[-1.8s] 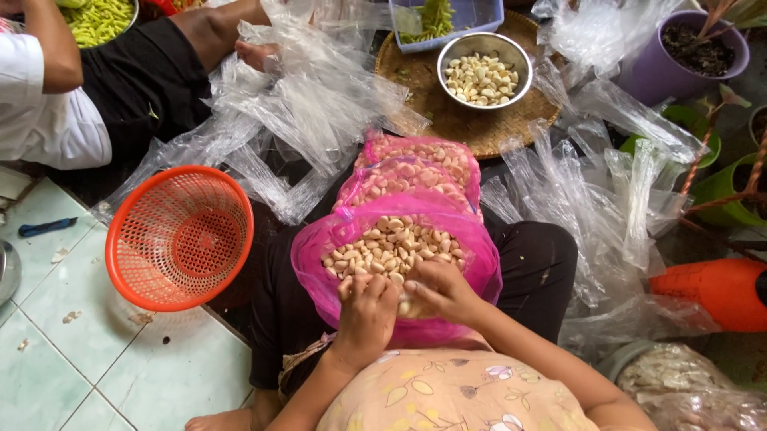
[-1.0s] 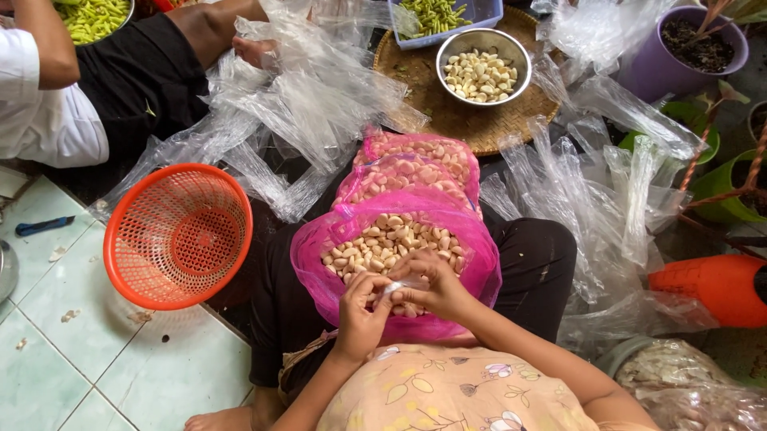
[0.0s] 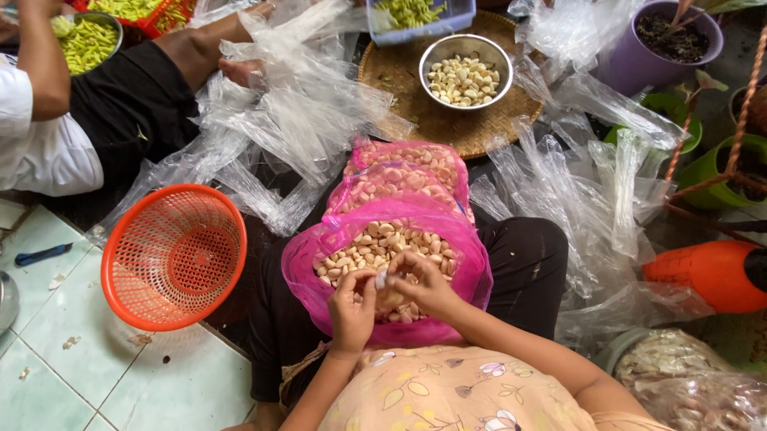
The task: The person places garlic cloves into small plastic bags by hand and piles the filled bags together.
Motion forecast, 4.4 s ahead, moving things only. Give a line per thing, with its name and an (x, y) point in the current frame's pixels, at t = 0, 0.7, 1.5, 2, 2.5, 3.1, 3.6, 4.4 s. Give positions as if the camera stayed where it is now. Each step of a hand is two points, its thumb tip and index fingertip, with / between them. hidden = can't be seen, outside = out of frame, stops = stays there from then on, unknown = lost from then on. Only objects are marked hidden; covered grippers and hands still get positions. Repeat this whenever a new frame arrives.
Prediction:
small filled plastic bag of garlic: (391, 300) (392, 313) (484, 133) (469, 119) stops
small clear plastic bag: hidden hidden hidden (547, 164) (404, 213) (346, 261) (363, 262) (402, 271)
left hand: (375, 282)/(376, 277) (383, 284)/(381, 283) (342, 276)/(343, 278) (353, 284)/(354, 286) (398, 283)/(393, 286) (397, 284)/(392, 277) (385, 290)/(385, 291) (404, 297)/(399, 286)
right hand: (386, 284)/(386, 274) (387, 295)/(378, 292) (535, 138)/(521, 141) (540, 191)/(544, 175) (395, 302)/(399, 289) (406, 287)/(406, 269) (397, 283)/(407, 268) (409, 280)/(408, 258)

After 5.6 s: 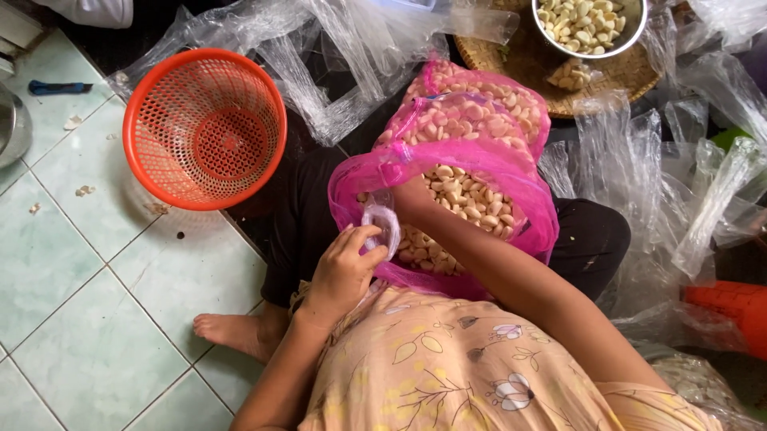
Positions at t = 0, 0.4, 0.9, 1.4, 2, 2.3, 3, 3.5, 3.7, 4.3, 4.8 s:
small clear plastic bag: (380, 226) (389, 228) (413, 228) (415, 216) (423, 220) (424, 211) (408, 200) (410, 202) (410, 203) (419, 206) (428, 215)
handful of garlic cloves: hidden hidden hidden hidden hidden hidden hidden hidden hidden (470, 230) (486, 227)
left hand: (375, 257)/(386, 251) (381, 253)/(389, 249) (410, 246)/(411, 250) (415, 236)/(420, 234) (429, 241)/(433, 238) (421, 233)/(424, 233) (412, 220)/(410, 219) (414, 224)/(413, 224) (413, 225)/(412, 225) (413, 228)/(417, 227) (420, 240)/(430, 237)
right hand: (394, 189)/(391, 179) (404, 200)/(409, 183) (450, 215)/(447, 217) (449, 187)/(438, 180) (431, 220)/(428, 207) (462, 223)/(459, 197) (429, 241)/(439, 207) (433, 245)/(446, 232) (436, 232)/(446, 224) (472, 190)/(456, 207) (496, 184)/(479, 196)

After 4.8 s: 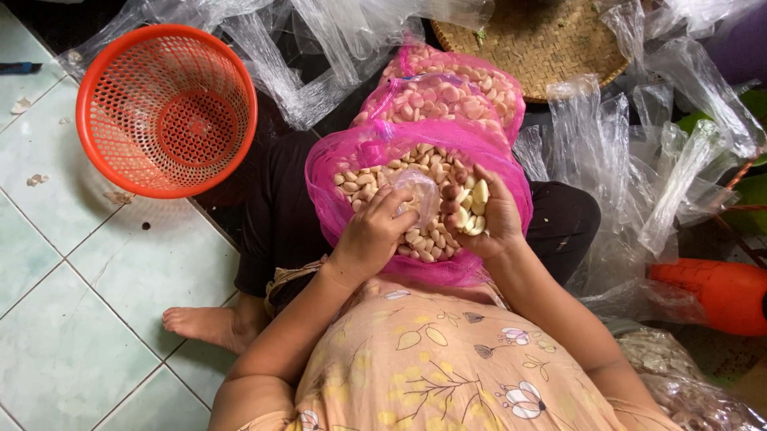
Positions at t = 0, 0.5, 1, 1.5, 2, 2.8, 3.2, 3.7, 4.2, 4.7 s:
small clear plastic bag: (413, 198) (402, 205) (408, 199) (413, 197) (420, 192) (419, 200) (411, 197) (393, 161) (385, 165) (383, 170)
handful of garlic cloves: (471, 207) (416, 179) (435, 181) (456, 193) (467, 185) (422, 185) hidden hidden hidden hidden
left hand: (405, 222)/(416, 219) (409, 222)/(409, 221) (415, 225)/(414, 225) (412, 217)/(412, 218) (414, 212)/(416, 215) (409, 220)/(410, 214) (409, 218)/(411, 218) (393, 187)/(396, 187) (387, 189)/(388, 189) (385, 192)/(386, 194)
right hand: (481, 165)/(464, 177) (428, 148)/(421, 145) (466, 135)/(456, 144) (433, 197)/(434, 194) (441, 184)/(441, 188) (437, 154)/(423, 167) (454, 175)/(401, 169) (396, 236)/(397, 197) (384, 229)/(398, 207) (408, 203)/(408, 189)

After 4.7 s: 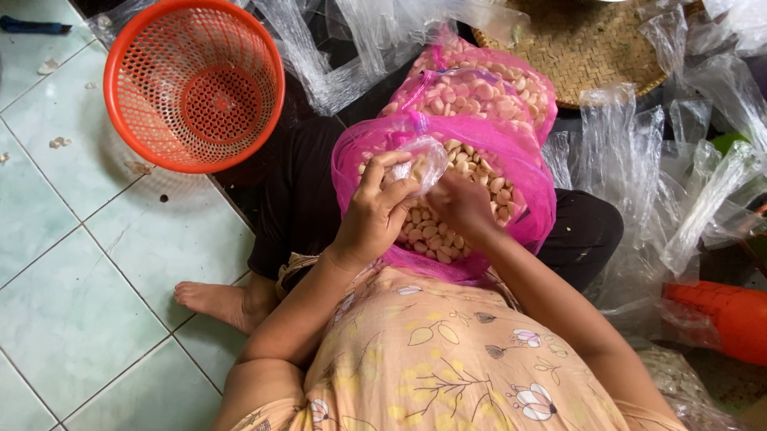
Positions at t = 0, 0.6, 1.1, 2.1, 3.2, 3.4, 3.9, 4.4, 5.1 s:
small clear plastic bag: (419, 164) (440, 179) (436, 201) (445, 207) (519, 254) (502, 253) (473, 209) (439, 192) (452, 259)
handful of garlic cloves: hidden (481, 217) (466, 166) (450, 208) hidden hidden hidden hidden hidden
left hand: (420, 187)/(419, 189) (428, 204)/(432, 204) (445, 221)/(444, 219) (440, 234)/(445, 232) (477, 278)/(473, 290) (461, 260)/(457, 266) (444, 228)/(444, 230) (432, 222)/(431, 240) (441, 234)/(440, 239)
right hand: (432, 200)/(434, 185) (498, 174)/(476, 192) (500, 136)/(471, 134) (503, 127)/(495, 124) (676, 194)/(646, 205) (572, 235)/(574, 228) (457, 247)/(450, 236) (462, 245)/(462, 239) (452, 231)/(448, 229)

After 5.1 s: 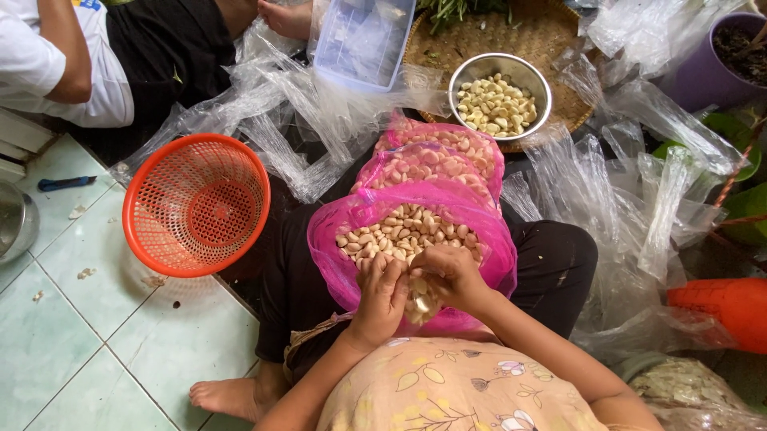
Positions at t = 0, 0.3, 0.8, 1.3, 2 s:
small clear plastic bag: (421, 296) (419, 292) (418, 287) (416, 286) (417, 277)
left hand: (406, 275)/(407, 279) (410, 273)/(407, 275) (411, 279)/(409, 281) (407, 272)/(411, 272) (401, 267)/(402, 255)

